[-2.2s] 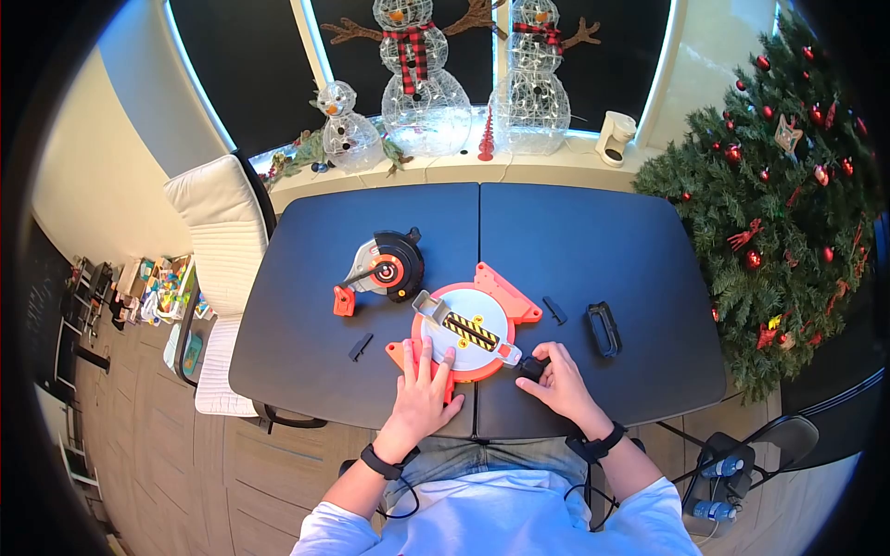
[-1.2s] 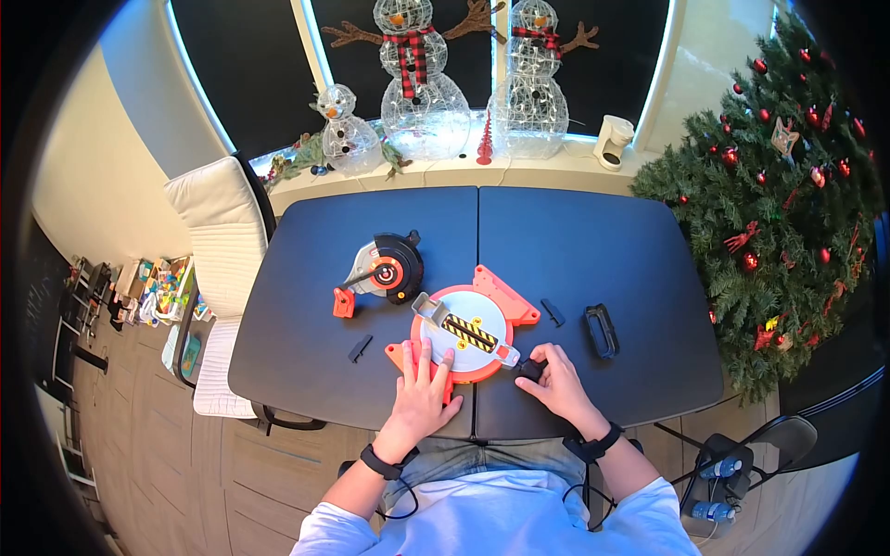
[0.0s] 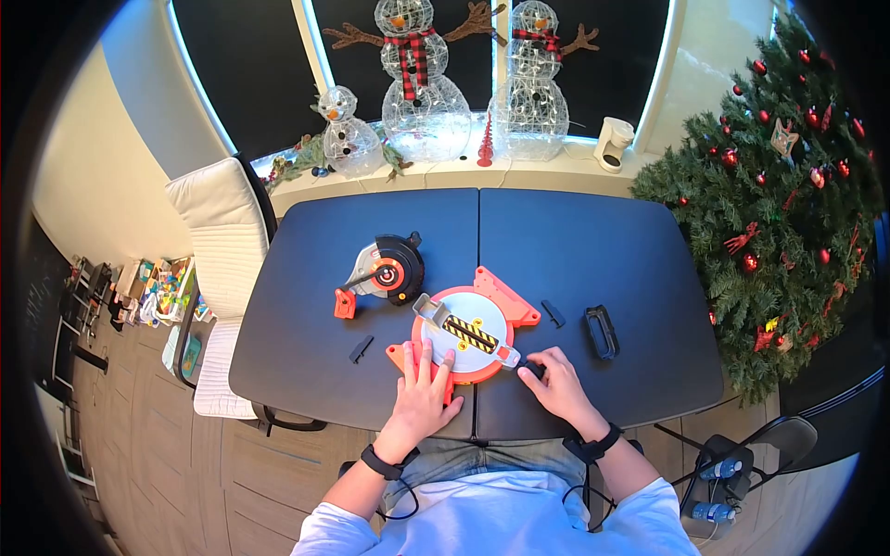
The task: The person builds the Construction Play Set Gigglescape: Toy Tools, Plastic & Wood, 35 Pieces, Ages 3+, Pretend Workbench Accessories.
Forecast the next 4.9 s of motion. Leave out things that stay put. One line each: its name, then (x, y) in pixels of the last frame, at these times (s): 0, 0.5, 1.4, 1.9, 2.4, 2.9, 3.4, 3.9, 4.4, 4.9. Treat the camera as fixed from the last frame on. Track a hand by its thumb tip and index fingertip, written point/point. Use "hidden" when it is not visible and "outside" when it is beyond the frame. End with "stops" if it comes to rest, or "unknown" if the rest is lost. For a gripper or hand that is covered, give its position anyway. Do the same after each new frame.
right hand: (520, 377)/(531, 358) (519, 380)/(533, 360) (524, 375)/(537, 361) (523, 376)/(533, 362) (524, 372)/(534, 361) (524, 375)/(536, 352) (524, 376)/(538, 348) (526, 373)/(539, 343) stops

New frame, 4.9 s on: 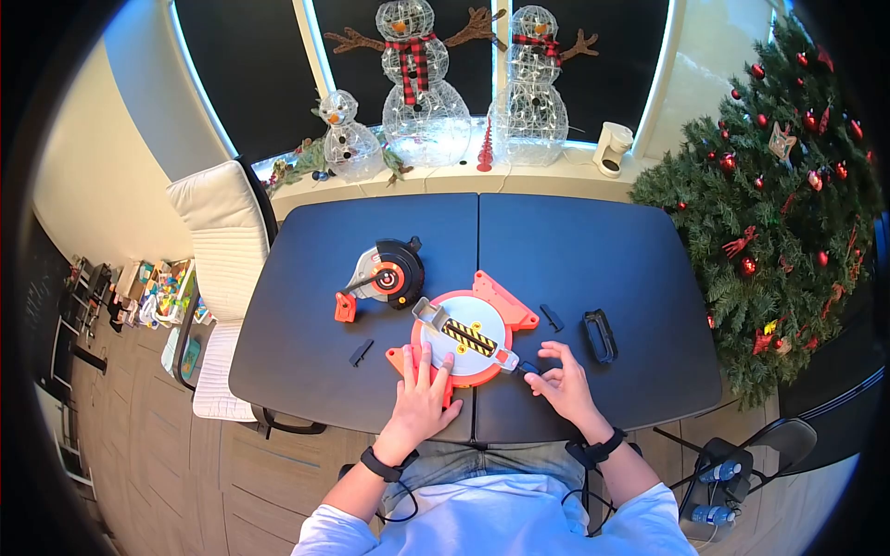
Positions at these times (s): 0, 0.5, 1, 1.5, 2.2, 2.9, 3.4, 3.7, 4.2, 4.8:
right hand: (528, 379)/(543, 347) (530, 377)/(542, 352) (532, 375)/(544, 351) (530, 375)/(542, 354) (529, 374)/(532, 367) (526, 376)/(530, 367) (526, 377)/(531, 368) (526, 377)/(531, 368) (522, 382)/(529, 367) (524, 385)/(523, 362)

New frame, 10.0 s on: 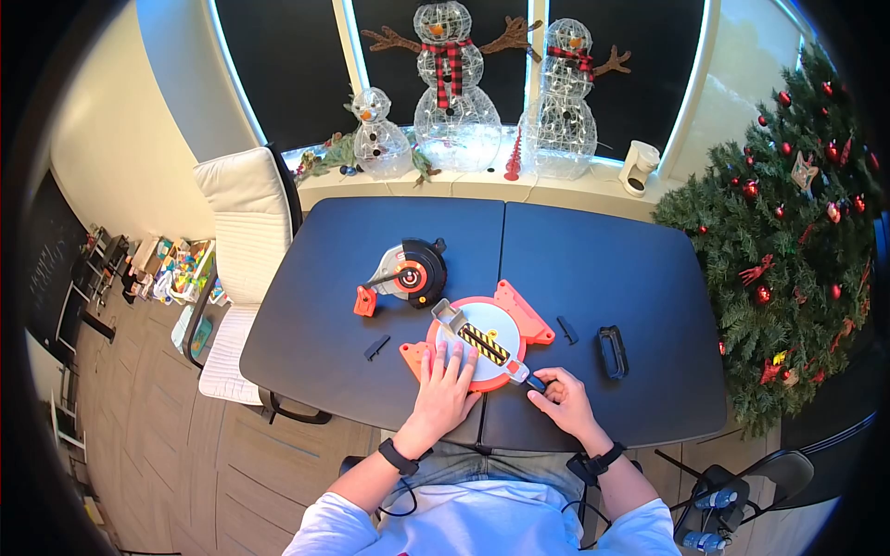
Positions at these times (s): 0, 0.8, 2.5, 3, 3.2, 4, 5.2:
small black fence piece: (377, 347) (377, 347) (377, 347) (377, 347) (377, 347) (378, 345) (427, 342)

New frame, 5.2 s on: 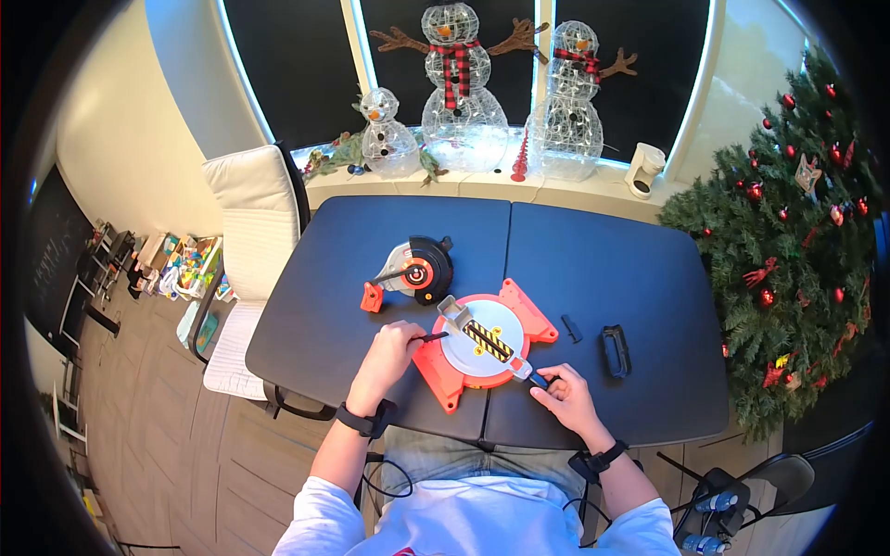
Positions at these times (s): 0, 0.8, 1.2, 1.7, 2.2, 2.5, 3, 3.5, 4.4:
black screw-in knob handle: (538, 381) (538, 380) (537, 380) (533, 382) (518, 392) stops
small black fence piece: (572, 328) (572, 328) (572, 328) (572, 328) (570, 326) (571, 326) (535, 300) (495, 305) (502, 301)
left hand: (418, 342)/(420, 333) (427, 341)/(429, 336) (427, 343)/(426, 338) (427, 348)/(427, 339) (456, 393)/(454, 365) (448, 386)/(454, 364) (443, 383)/(446, 367) (440, 387)/(448, 366) (374, 306)/(365, 289)
right hand: (532, 391)/(538, 375) (533, 391)/(539, 376) (532, 391)/(538, 375) (539, 383)/(546, 370) (571, 336)/(574, 320) (572, 340)/(575, 322) (543, 302)/(538, 295) (505, 295)/(500, 294) (520, 368)/(517, 331)

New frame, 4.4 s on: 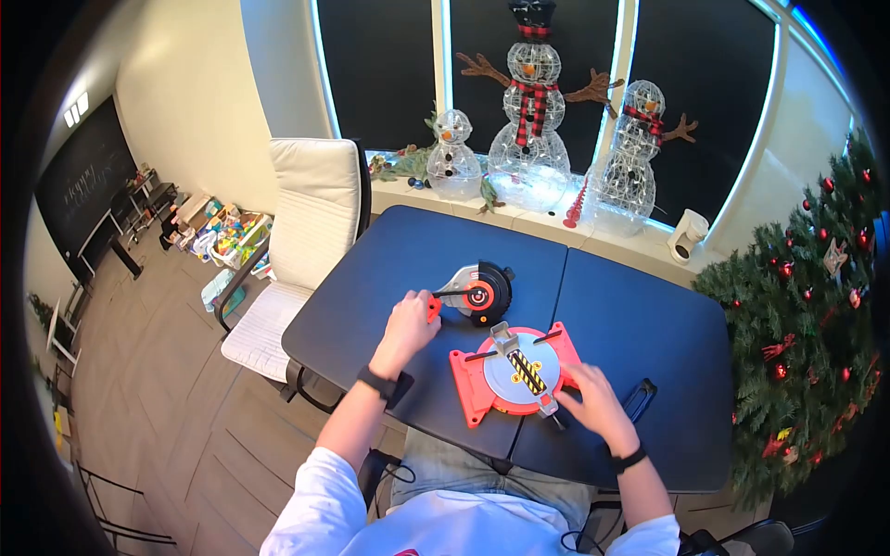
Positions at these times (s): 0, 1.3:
black and orange toy saw head: (473, 295) (519, 302)
left hand: (434, 317)/(428, 298) (508, 322)/(505, 307)
right hand: (560, 398)/(563, 364) (558, 434)/(560, 413)

